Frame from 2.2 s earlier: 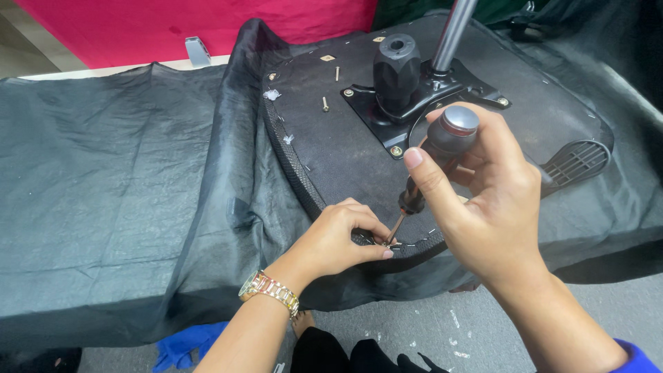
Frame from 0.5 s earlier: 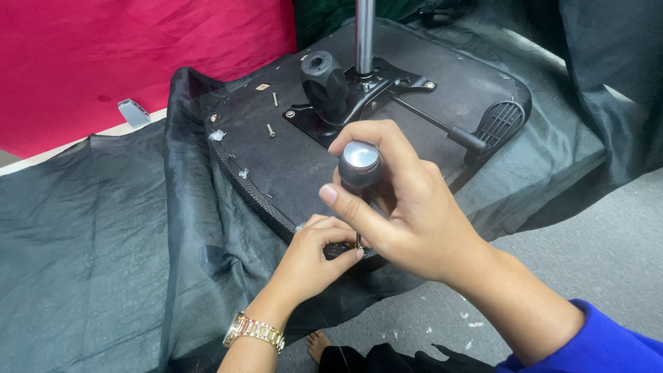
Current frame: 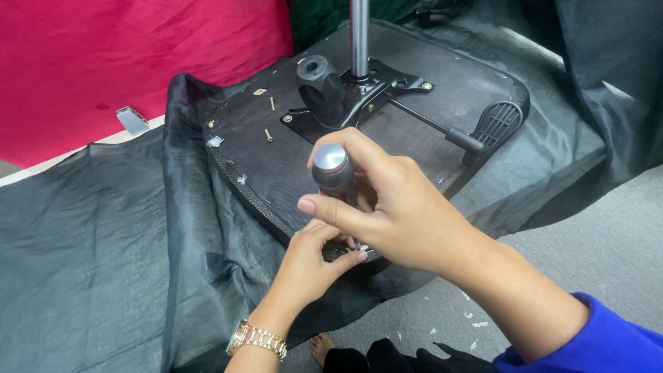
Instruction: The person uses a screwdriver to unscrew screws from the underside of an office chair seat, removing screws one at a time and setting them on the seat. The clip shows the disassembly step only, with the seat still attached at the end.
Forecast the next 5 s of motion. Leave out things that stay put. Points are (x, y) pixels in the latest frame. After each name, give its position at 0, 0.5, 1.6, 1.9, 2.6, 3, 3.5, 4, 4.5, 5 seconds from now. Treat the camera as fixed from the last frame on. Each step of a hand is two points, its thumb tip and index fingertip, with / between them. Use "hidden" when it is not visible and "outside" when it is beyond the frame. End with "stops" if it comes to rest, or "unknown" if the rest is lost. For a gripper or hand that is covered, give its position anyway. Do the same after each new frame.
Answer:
black and red screwdriver with silver cap: (338, 186) (347, 177) (324, 187) (325, 200) (359, 191) (365, 198) (369, 208) (368, 213) (372, 206) (372, 193)
small metal screw: (357, 251) (354, 249) (348, 261) (350, 266) (374, 261) (379, 273) (385, 281) (386, 283) (388, 276) (385, 260)
left hand: (361, 258)/(350, 246) (358, 256)/(359, 244) (352, 269)/(341, 256) (349, 275)/(346, 258) (328, 222)/(341, 189) (381, 218)/(347, 162) (376, 212)/(359, 148) (390, 215)/(369, 148) (390, 210)/(367, 150) (383, 199)/(354, 143)
right hand: (307, 210)/(316, 167) (337, 169)/(330, 120) (311, 189)/(308, 143) (295, 201)/(323, 152) (357, 192)/(325, 145) (353, 207)/(347, 156) (346, 195)/(351, 162) (360, 187)/(349, 169) (365, 174)/(349, 165) (374, 154)/(343, 149)

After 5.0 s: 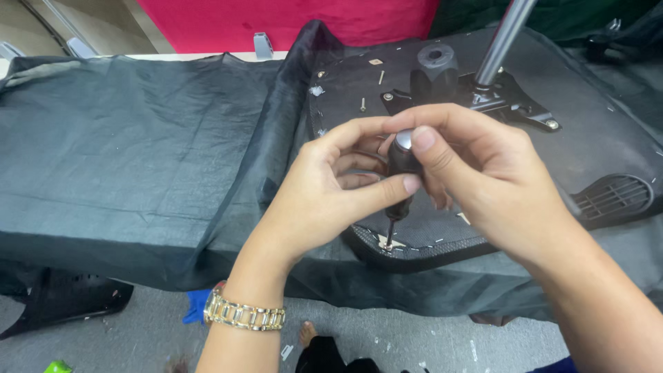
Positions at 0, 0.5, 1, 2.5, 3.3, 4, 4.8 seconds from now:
black and red screwdriver with silver cap: (401, 180) (397, 196) (398, 189) (397, 189) (383, 184) (376, 175) (383, 177)
small metal screw: (387, 248) (390, 262) (386, 259) (378, 256) (371, 253) (379, 253) (380, 247)
left hand: (409, 189)/(406, 128) (417, 203)/(416, 138) (413, 197)/(410, 132) (406, 198)/(406, 141) (401, 186)/(398, 128) (340, 112)/(360, 105) (391, 177)/(380, 119)
right hand: (415, 141)/(391, 129) (419, 146)/(381, 149) (418, 142)/(385, 138) (394, 154)/(404, 146) (397, 133)/(373, 133) (348, 129)/(361, 121) (383, 123)/(383, 125)

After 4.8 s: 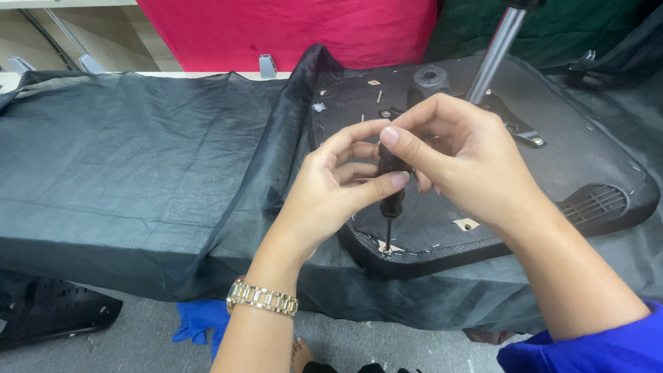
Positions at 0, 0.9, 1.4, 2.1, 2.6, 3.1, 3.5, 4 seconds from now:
left hand: (400, 184)/(389, 131) (407, 189)/(398, 133) (408, 186)/(398, 132) (414, 202)/(409, 138) (421, 206)/(416, 144) (416, 197)/(412, 142) (411, 193)/(407, 142) (400, 179)/(392, 137)
right hand: (393, 134)/(392, 136) (396, 152)/(387, 137) (400, 145)/(388, 134) (388, 162)/(400, 149) (397, 159)/(391, 155) (399, 158)/(392, 147) (410, 151)/(382, 146) (409, 142)/(383, 132)

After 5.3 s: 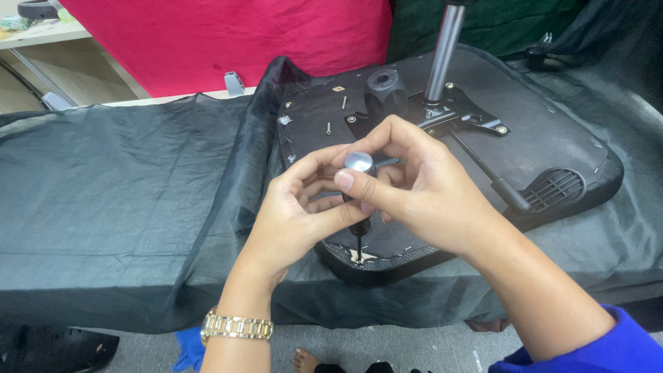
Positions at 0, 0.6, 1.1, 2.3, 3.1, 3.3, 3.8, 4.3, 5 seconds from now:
left hand: (364, 208)/(356, 153) (363, 207)/(353, 157) (358, 203)/(350, 161) (373, 212)/(365, 166) (375, 219)/(371, 189) (369, 211)/(362, 190) (381, 223)/(362, 221) (368, 212)/(362, 176) (372, 212)/(359, 183)
right hand: (348, 177)/(355, 160) (357, 164)/(353, 158) (357, 161)/(346, 155) (357, 166)/(368, 151) (354, 174)/(356, 158) (362, 162)/(342, 157) (346, 176)/(332, 158) (358, 167)/(343, 147) (349, 170)/(332, 155)

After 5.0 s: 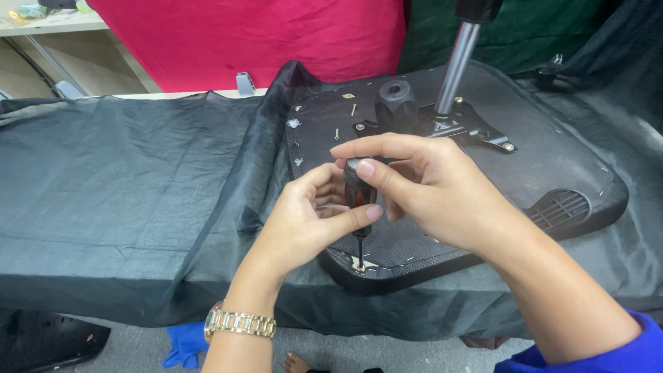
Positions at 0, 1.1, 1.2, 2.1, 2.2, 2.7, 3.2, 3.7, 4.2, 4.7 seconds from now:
black and red screwdriver with silver cap: (359, 201) (355, 197) (358, 196) (360, 196) (358, 194) (364, 193) (352, 191) (345, 196) stops
left hand: (374, 213)/(363, 183) (368, 208)/(361, 180) (369, 209)/(364, 184) (378, 210)/(377, 187) (375, 206)/(377, 187) (379, 206)/(377, 185) (376, 206)/(373, 194) (369, 207)/(365, 197) stops
right hand: (355, 170)/(338, 154) (354, 167)/(335, 150) (349, 168)/(338, 150) (347, 172)/(362, 150) (345, 172)/(341, 143) (345, 164)/(365, 143) (349, 166)/(351, 143) (343, 167)/(326, 149) (352, 162)/(332, 149) (339, 167)/(344, 146)

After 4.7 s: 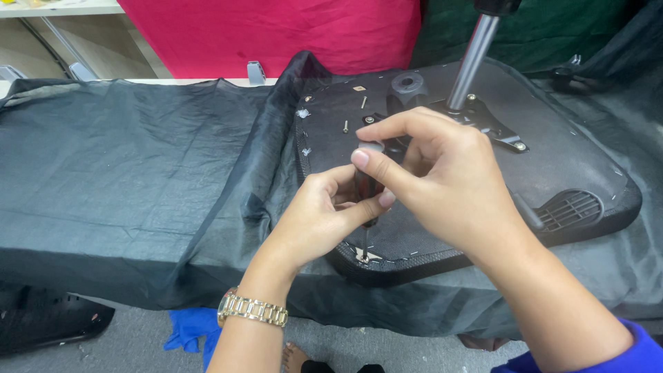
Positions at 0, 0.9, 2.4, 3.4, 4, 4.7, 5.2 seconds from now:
black and red screwdriver with silver cap: (367, 189) (366, 189) (367, 186) (377, 180) (376, 177) (376, 158) (358, 122)
small metal screw: (365, 259) (370, 255) (378, 250) (372, 255) (369, 256) (388, 256) (388, 256)
left hand: (390, 198)/(388, 193) (389, 202)/(391, 190) (386, 204)/(387, 198) (389, 203)/(398, 174) (390, 200)/(398, 184) (385, 186)/(394, 177) (368, 141)/(380, 124)
right hand: (361, 157)/(367, 136) (365, 155)/(348, 137) (353, 154)/(339, 135) (367, 142)/(368, 126) (369, 151)/(352, 123) (363, 148)/(365, 119) (351, 138)/(347, 97)

